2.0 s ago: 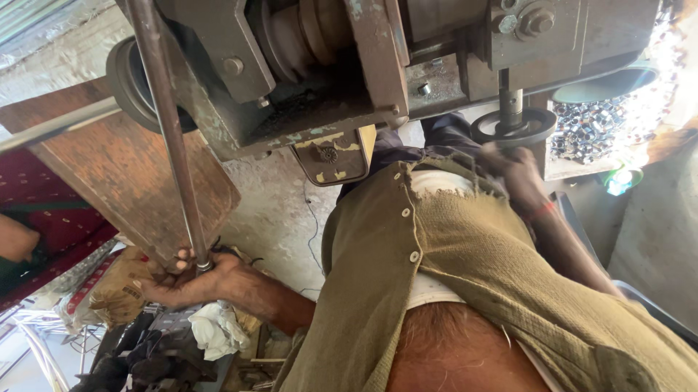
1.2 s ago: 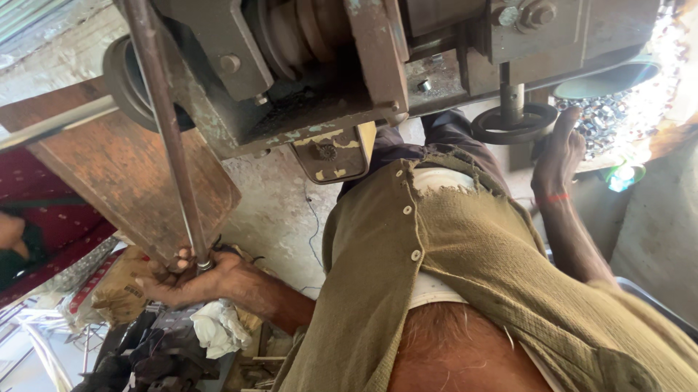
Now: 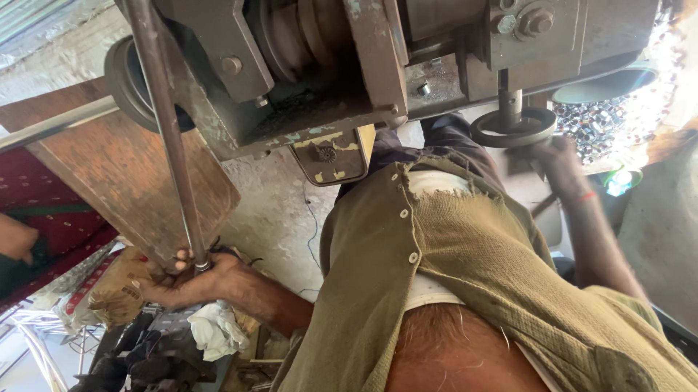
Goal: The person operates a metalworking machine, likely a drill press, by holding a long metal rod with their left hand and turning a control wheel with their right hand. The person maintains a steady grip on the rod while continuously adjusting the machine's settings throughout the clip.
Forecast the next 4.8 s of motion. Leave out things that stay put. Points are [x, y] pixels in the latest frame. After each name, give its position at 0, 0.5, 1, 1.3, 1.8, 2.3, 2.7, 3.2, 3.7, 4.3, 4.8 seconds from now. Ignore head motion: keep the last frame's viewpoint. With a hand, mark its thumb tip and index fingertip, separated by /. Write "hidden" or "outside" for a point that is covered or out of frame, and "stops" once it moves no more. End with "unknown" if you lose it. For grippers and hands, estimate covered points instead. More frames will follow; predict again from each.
right hand: [526, 150]/[514, 138] [580, 110]/[536, 111] [597, 111]/[538, 121] [483, 142]/[482, 145] [471, 157]/[474, 147] [517, 149]/[512, 138] [491, 146]/[504, 145] [589, 113]/[540, 134] [511, 125]/[509, 131] [495, 138]/[495, 134] [487, 153]/[485, 160]

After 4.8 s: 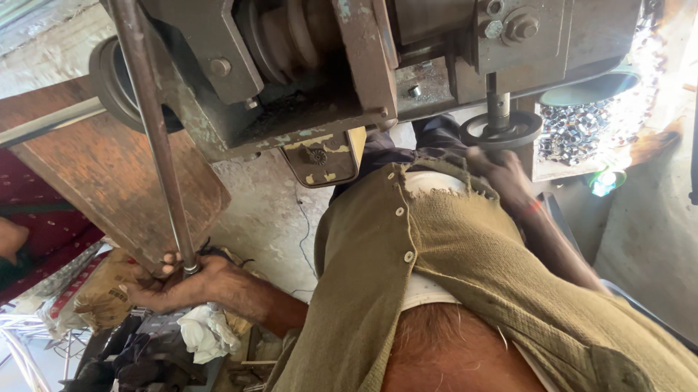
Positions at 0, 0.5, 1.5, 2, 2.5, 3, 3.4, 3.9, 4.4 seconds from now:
long metal lever rod: [157, 135] [159, 134] [162, 138] [167, 141] [168, 144] stops
left hand: [123, 290]/[139, 270] [126, 286]/[142, 267] [139, 287]/[150, 267] [128, 289]/[149, 272] [131, 288]/[150, 273] [137, 290]/[152, 272] [133, 287]/[150, 269] [119, 302]/[150, 281] [130, 291]/[153, 273]
right hand: [476, 154]/[474, 161] [574, 114]/[521, 120] [481, 142]/[473, 132] [517, 140]/[516, 126] [573, 121]/[526, 122] [554, 123]/[523, 134] [540, 143]/[530, 147] [486, 144]/[484, 131] [481, 155]/[481, 165]

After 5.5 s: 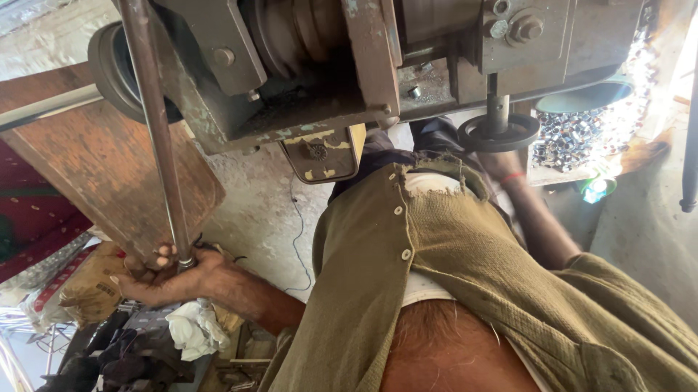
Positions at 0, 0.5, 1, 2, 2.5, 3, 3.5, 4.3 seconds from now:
right hand: [463, 138]/[468, 131] [495, 138]/[497, 130] [501, 135]/[498, 128] [538, 131]/[507, 143] [492, 165]/[477, 175] [462, 150]/[459, 148] [525, 140]/[505, 150] [456, 142]/[461, 144]

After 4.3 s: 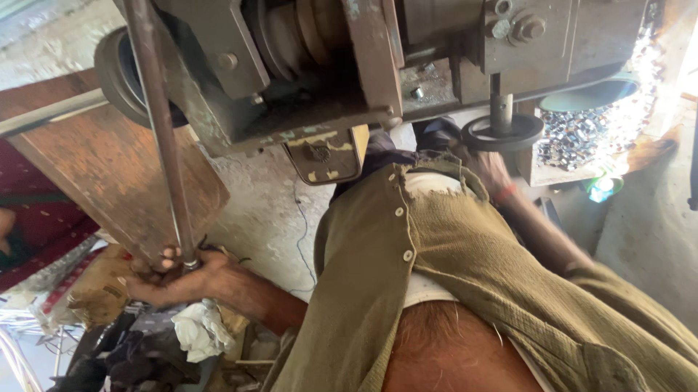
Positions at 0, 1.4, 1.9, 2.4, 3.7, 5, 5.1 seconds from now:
right hand: [458, 141]/[463, 143] [552, 121]/[514, 129] [576, 112]/[526, 129] [501, 130]/[500, 130] [563, 118]/[520, 118] [473, 135]/[470, 133] [493, 131]/[488, 125]

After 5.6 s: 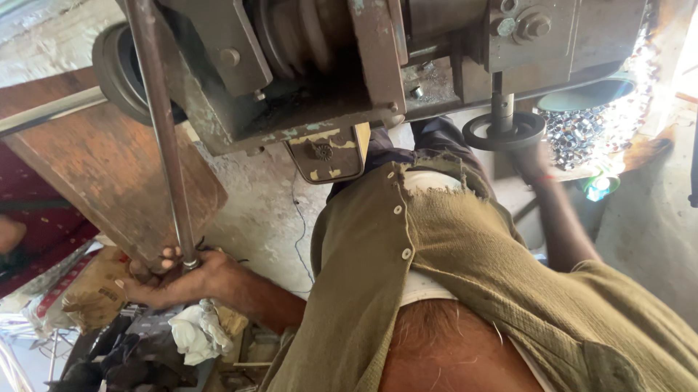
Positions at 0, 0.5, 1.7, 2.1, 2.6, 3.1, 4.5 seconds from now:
left hand: [119, 282]/[145, 266] [124, 279]/[146, 264] [139, 283]/[151, 262] [125, 277]/[143, 259] [123, 276]/[141, 262] [127, 277]/[144, 261] [119, 281]/[144, 263]
right hand: [503, 127]/[503, 124] [573, 118]/[522, 121] [486, 136]/[487, 135] [514, 148]/[497, 146] [559, 122]/[521, 120] [579, 113]/[529, 136] [515, 132]/[508, 129]

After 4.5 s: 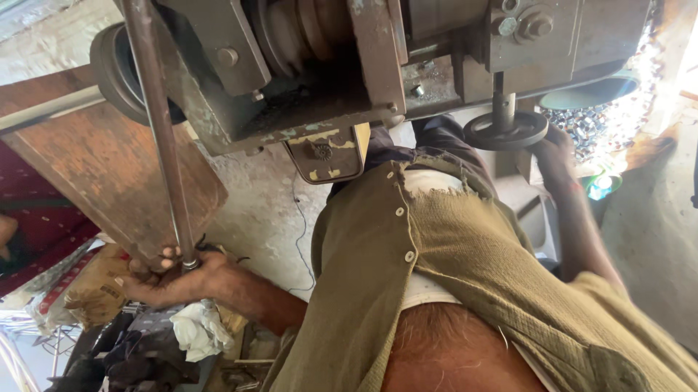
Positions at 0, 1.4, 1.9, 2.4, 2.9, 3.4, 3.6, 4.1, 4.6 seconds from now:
left hand: [116, 282]/[142, 264] [117, 279]/[137, 261] [131, 283]/[145, 261] [118, 281]/[145, 266] [124, 281]/[141, 262] [129, 280]/[146, 261] [126, 283]/[140, 264] [130, 292]/[155, 261] [117, 283]/[141, 261]
right hand: [517, 132]/[510, 128] [484, 125]/[484, 125] [503, 141]/[496, 133] [496, 135]/[496, 123] [582, 122]/[530, 121] [509, 143]/[504, 155] [475, 135]/[476, 132] [487, 136]/[484, 134] [494, 130]/[493, 120]

